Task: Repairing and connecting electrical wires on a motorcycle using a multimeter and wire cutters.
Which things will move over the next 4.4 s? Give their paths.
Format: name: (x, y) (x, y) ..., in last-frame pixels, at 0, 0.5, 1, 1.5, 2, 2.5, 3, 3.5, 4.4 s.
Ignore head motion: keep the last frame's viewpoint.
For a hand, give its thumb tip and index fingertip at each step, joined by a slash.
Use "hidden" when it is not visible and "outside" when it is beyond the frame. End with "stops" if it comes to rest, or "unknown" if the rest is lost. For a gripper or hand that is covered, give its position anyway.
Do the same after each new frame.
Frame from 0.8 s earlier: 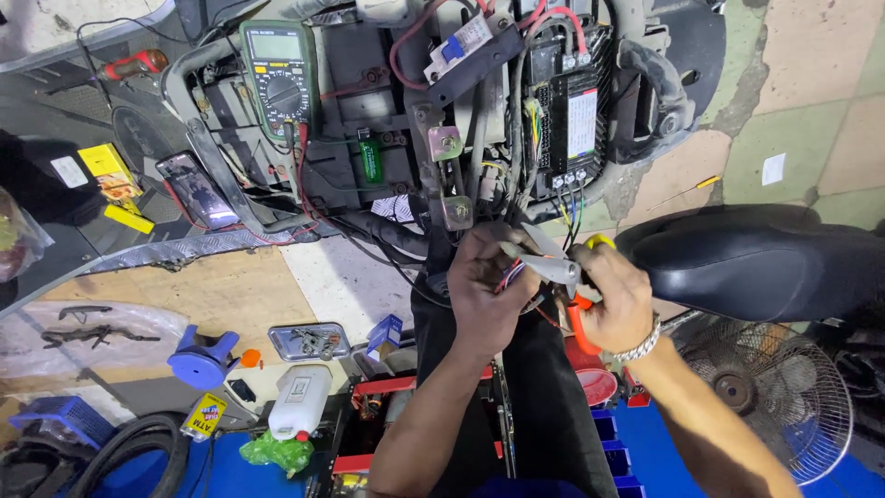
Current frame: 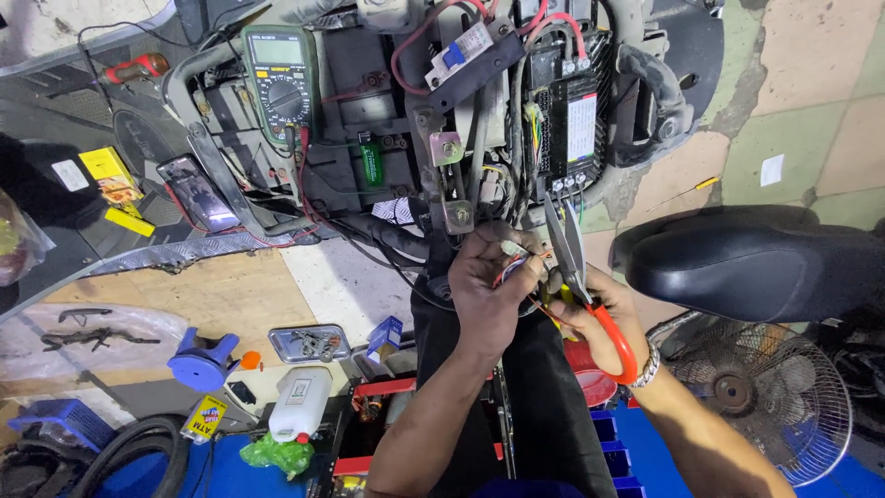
scissors with red and yellow handles: (584, 297) (585, 309) (585, 306) (826, 264) (577, 209) (597, 179) (614, 185) (614, 145) (614, 145)
bundle of multicolored wires: (514, 266) (539, 280) (535, 282) (480, 301) (491, 282) (500, 300) (518, 307) (528, 299) (499, 303)
left hand: (539, 259)/(522, 237) (550, 249)/(543, 249) (545, 246)/(542, 256) (511, 277)/(488, 266) (505, 265)/(497, 253) (507, 278)/(494, 274) (506, 276)/(500, 272) (512, 284)/(507, 279) (491, 284)/(498, 270)
right hand: (545, 302)/(550, 298) (558, 324)/(562, 302) (562, 331)/(554, 320) (753, 275)/(752, 269) (559, 234)/(595, 184) (586, 218)/(624, 180) (588, 212)/(628, 181) (552, 241)/(559, 219) (492, 286)/(496, 278)

